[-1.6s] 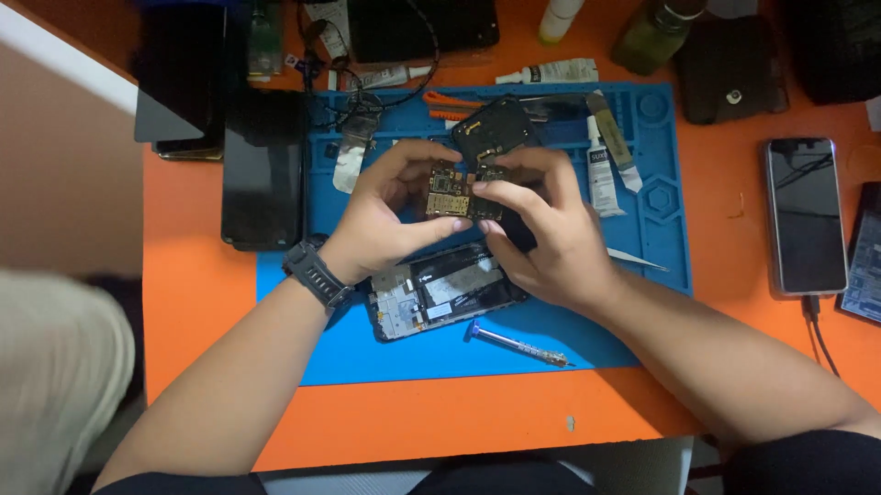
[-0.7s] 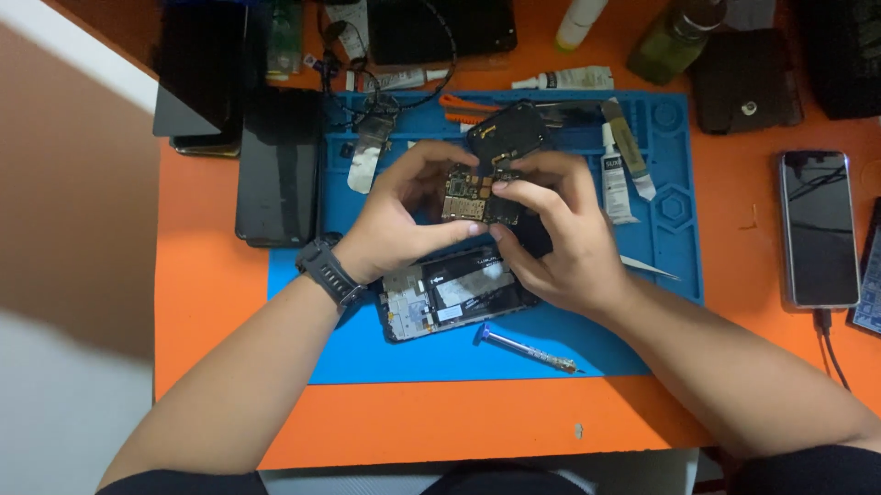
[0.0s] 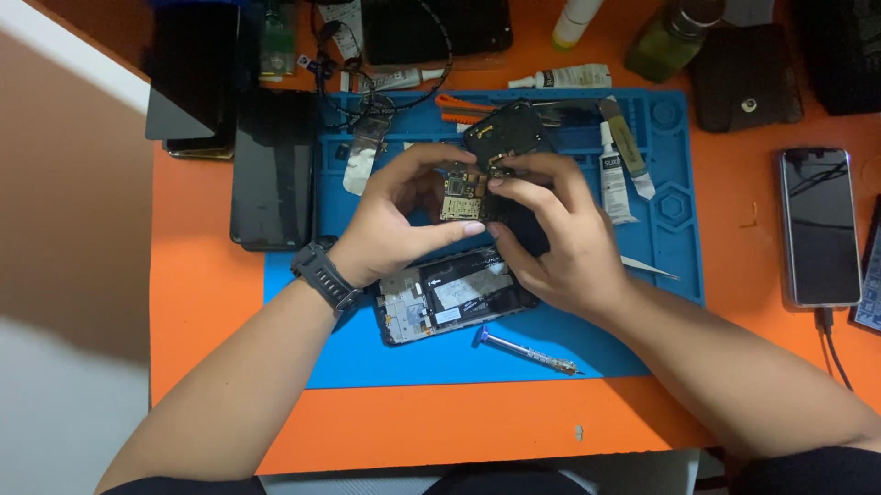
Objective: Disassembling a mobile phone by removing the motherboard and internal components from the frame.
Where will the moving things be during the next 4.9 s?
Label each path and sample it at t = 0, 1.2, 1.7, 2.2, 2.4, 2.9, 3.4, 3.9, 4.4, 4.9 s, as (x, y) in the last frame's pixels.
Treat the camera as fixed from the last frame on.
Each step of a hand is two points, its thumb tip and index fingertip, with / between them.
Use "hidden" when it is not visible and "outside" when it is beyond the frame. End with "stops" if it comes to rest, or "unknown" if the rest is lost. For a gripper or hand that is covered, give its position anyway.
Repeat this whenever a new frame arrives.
phone motherboard: (476, 195) (475, 194) (477, 195) (475, 194) (477, 192) (471, 192) (469, 221) (479, 198) stops
left hand: (475, 228)/(465, 155) (477, 227)/(469, 158) (476, 226)/(470, 155) (476, 227)/(468, 159) (475, 226)/(470, 158) (475, 229)/(465, 153) (478, 233)/(495, 190) (468, 206)/(473, 172) stops
right hand: (499, 216)/(489, 175) (504, 214)/(483, 186) (500, 216)/(486, 182) (505, 215)/(482, 190) (504, 214)/(483, 185) (494, 222)/(483, 177) (483, 250)/(502, 179) (511, 215)/(516, 181) stops

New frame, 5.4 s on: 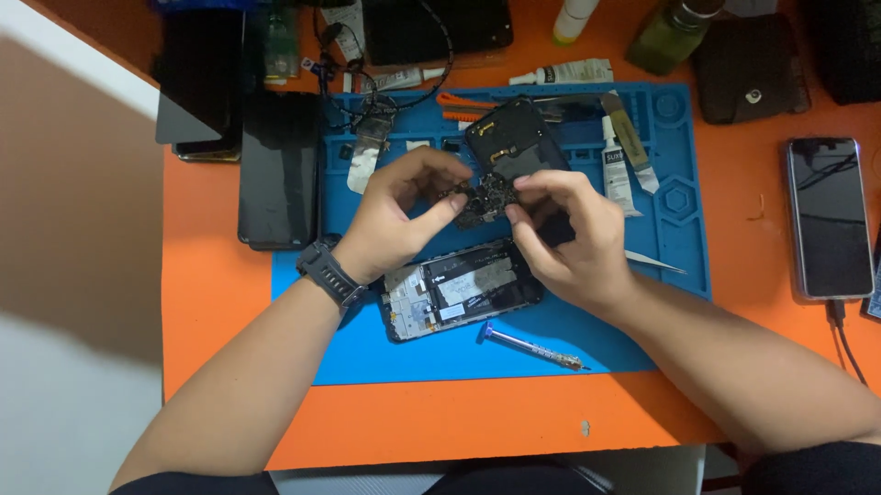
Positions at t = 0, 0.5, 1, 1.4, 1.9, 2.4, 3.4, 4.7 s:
phone motherboard: (480, 197) (480, 198) (461, 182) (469, 201) (466, 201) (446, 164) (476, 182) (478, 195)
left hand: (462, 197)/(471, 169) (463, 199)/(470, 172) (444, 175)/(449, 156) (460, 200)/(459, 170) (454, 199)/(454, 173) (436, 160)/(434, 130) (466, 193)/(466, 152) (466, 206)/(481, 164)
right hand: (517, 207)/(518, 181) (513, 210)/(517, 183) (527, 196)/(542, 164) (500, 212)/(510, 178) (497, 223)/(507, 174) (519, 200)/(516, 169) (515, 186)/(511, 188) (506, 206)/(496, 181)

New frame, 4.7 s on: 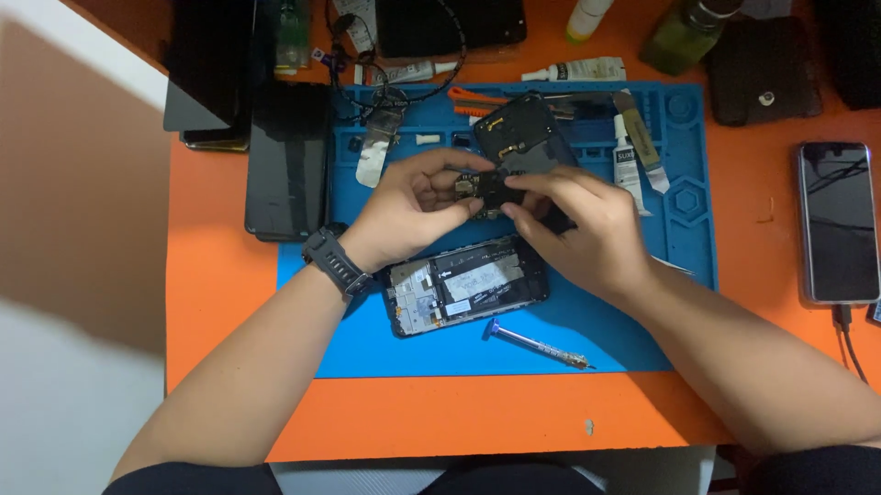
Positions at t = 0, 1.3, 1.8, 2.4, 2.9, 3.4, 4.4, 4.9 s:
phone motherboard: (489, 191) (492, 194) (496, 196) (496, 199) (490, 190) (496, 191) (522, 187) (509, 214)
left hand: (476, 202)/(492, 160) (483, 198)/(494, 160) (487, 196)/(495, 163) (488, 199)/(497, 161) (475, 183)/(480, 153) (480, 181)/(490, 158) (493, 201)/(494, 164) (494, 212)/(494, 171)
right hand: (517, 203)/(507, 178) (511, 211)/(505, 192) (517, 206)/(518, 170) (514, 210)/(509, 176) (506, 210)/(513, 174) (504, 207)/(506, 185) (566, 196)/(567, 178) (536, 202)/(521, 202)

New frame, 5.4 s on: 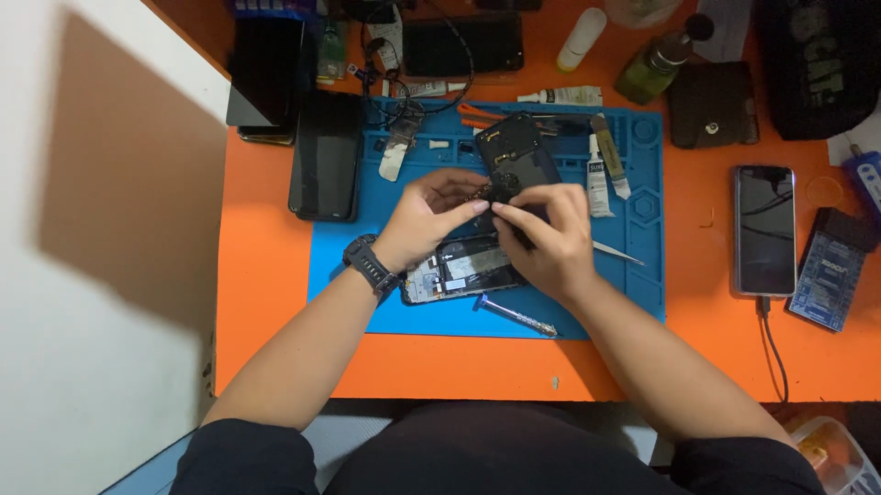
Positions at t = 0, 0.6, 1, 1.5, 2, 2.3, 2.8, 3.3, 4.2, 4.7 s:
left hand: (489, 205)/(486, 174) (489, 206)/(488, 176) (486, 202)/(487, 176) (479, 194)/(485, 172) (484, 202)/(487, 176) (487, 207)/(490, 181) (486, 205)/(491, 186) (492, 216)/(493, 194) stops
right hand: (503, 210)/(496, 206) (513, 201)/(513, 185) (505, 212)/(507, 197) (504, 208)/(508, 201) (515, 206)/(529, 188) (509, 208)/(525, 186) (506, 210)/(516, 184) (512, 207)/(519, 180) (509, 212)/(505, 209) (505, 214)/(501, 199)

